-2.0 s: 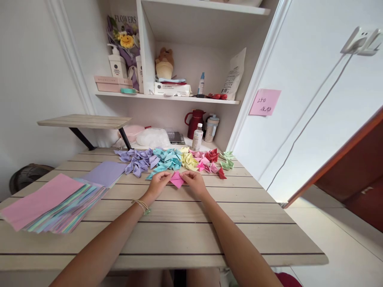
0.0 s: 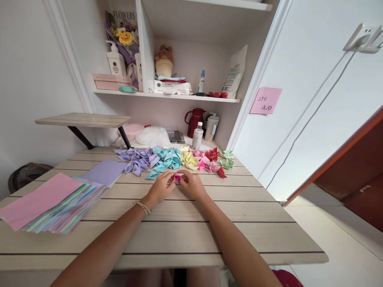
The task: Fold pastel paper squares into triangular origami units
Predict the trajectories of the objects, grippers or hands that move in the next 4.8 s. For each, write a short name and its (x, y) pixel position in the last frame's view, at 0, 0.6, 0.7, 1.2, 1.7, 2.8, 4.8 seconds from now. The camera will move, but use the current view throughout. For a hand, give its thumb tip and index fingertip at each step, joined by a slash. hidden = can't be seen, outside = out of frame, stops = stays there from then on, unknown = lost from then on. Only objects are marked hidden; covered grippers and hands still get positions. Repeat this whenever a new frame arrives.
light pink paper square: (42, 199) (42, 199) (42, 199) (42, 199) (42, 199) (42, 199) (86, 174)
left hand: (175, 182)/(179, 175) (178, 181)/(178, 176) (179, 183)/(180, 179) (177, 180)/(178, 182) (172, 174)/(172, 174) (172, 175)/(169, 169) (92, 186)/(95, 181)
right hand: (180, 180)/(178, 173) (181, 176)/(179, 172) (179, 178)/(177, 173) (180, 181)/(179, 182) (178, 177)/(178, 177) (182, 177)/(182, 175) unknown

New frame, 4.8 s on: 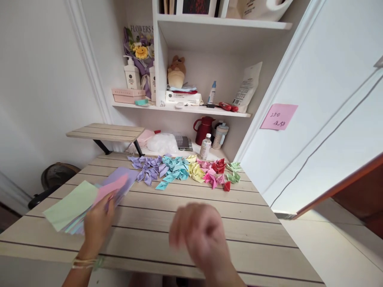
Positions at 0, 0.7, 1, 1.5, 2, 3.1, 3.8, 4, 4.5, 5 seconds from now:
light pink paper square: (111, 189) (182, 190) (178, 191) (183, 191) (182, 191) (184, 184) (178, 190) (178, 193) stops
left hand: (115, 199)/(117, 193) (175, 189)/(175, 184) (173, 190)/(173, 186) (176, 191)/(175, 186) (177, 192)/(175, 194) (177, 194)/(174, 187) (172, 186)/(175, 186) (175, 191)/(174, 182) (177, 194)/(174, 182) (177, 193)/(178, 184)

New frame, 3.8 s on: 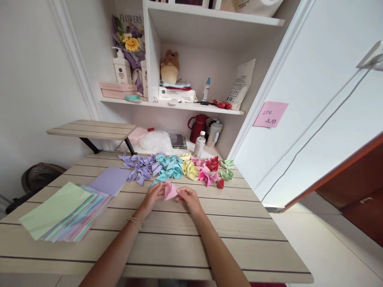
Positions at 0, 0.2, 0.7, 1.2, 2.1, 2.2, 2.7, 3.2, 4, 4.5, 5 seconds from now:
light pink paper square: (171, 191) (171, 193) (171, 193) (173, 195) (178, 197) (179, 197) (173, 192) (175, 195) (174, 192) (171, 193) (172, 195)
left hand: (164, 186)/(169, 185) (168, 191)/(168, 181) (171, 194)/(168, 181) (170, 193)/(171, 184) (172, 198)/(177, 187) (173, 199)/(178, 189) (169, 193)/(171, 188) (170, 194)/(170, 194) (172, 194)/(173, 192) stops

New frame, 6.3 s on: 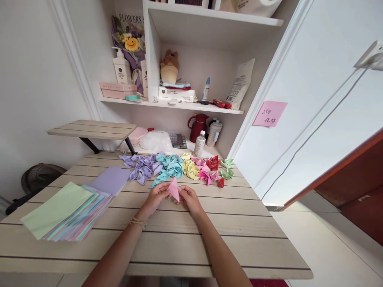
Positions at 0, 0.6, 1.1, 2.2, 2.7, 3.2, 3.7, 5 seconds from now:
light pink paper square: (174, 190) (175, 193) (173, 198) (175, 194) stops
left hand: (171, 191)/(172, 186) (172, 191)/(172, 190) (171, 191)/(171, 190) (172, 192)/(172, 192) (172, 192)/(172, 188) (174, 195)/(171, 187) (172, 191)/(173, 191) (175, 193)/(177, 194)
right hand: (179, 190)/(177, 192) (177, 195)/(176, 190) (178, 198)/(173, 192) (179, 193)/(178, 192) (177, 195)/(177, 189) (177, 197)/(176, 188) (177, 194)/(174, 195) (178, 193)/(177, 189)

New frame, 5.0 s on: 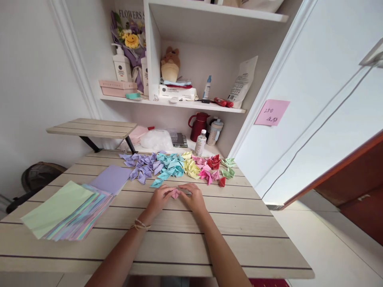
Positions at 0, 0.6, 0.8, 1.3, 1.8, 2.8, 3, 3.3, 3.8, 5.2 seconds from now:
light pink paper square: (175, 193) (173, 195) (171, 194) (175, 194) (174, 192) (174, 188) (174, 189) (206, 171) hidden hidden
pale green paper square: (57, 208) (57, 208) (57, 208) (57, 208) (57, 208) (57, 208) (57, 208) (57, 208) (57, 208) (178, 184)
left hand: (176, 193)/(178, 193) (173, 189)/(172, 191) (171, 186)/(170, 189) (176, 196)/(176, 190) (175, 191)/(172, 191) (171, 188)/(170, 182) (171, 189)/(170, 183) (168, 186)/(165, 178) (169, 188)/(165, 180) (173, 194)/(172, 189)
right hand: (179, 193)/(178, 188) (178, 196)/(175, 197) (177, 196)/(174, 196) (179, 194)/(178, 194) (177, 193)/(178, 192) (182, 191)/(179, 189) (181, 192)/(179, 191) (207, 175)/(206, 173) (142, 186)/(138, 178) (187, 197)/(187, 192)

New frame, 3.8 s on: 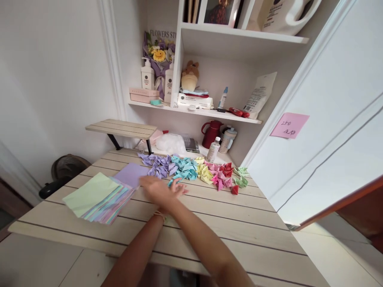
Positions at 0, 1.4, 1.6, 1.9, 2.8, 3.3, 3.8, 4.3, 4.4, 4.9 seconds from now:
pale green paper square: (90, 194) (194, 185) (192, 186) (193, 182) (192, 187) (193, 186) (194, 186) (188, 183) (189, 183) (194, 182)
left hand: (186, 187)/(182, 180) (190, 194)/(188, 189) (188, 190)/(185, 187) (186, 186)/(180, 179) (185, 184)/(179, 176) (183, 185)/(176, 177) (187, 188)/(185, 187) (180, 182)/(176, 185) (181, 182)/(177, 185) (182, 183)/(180, 178)
right hand: (162, 183)/(158, 175) (203, 198)/(202, 194) (202, 192)/(203, 196) (203, 189)/(204, 181) (198, 196)/(202, 200) (206, 191)/(203, 190) (206, 190)/(202, 188) (197, 198)/(196, 188) (198, 197)/(196, 189) (204, 193)/(201, 189)

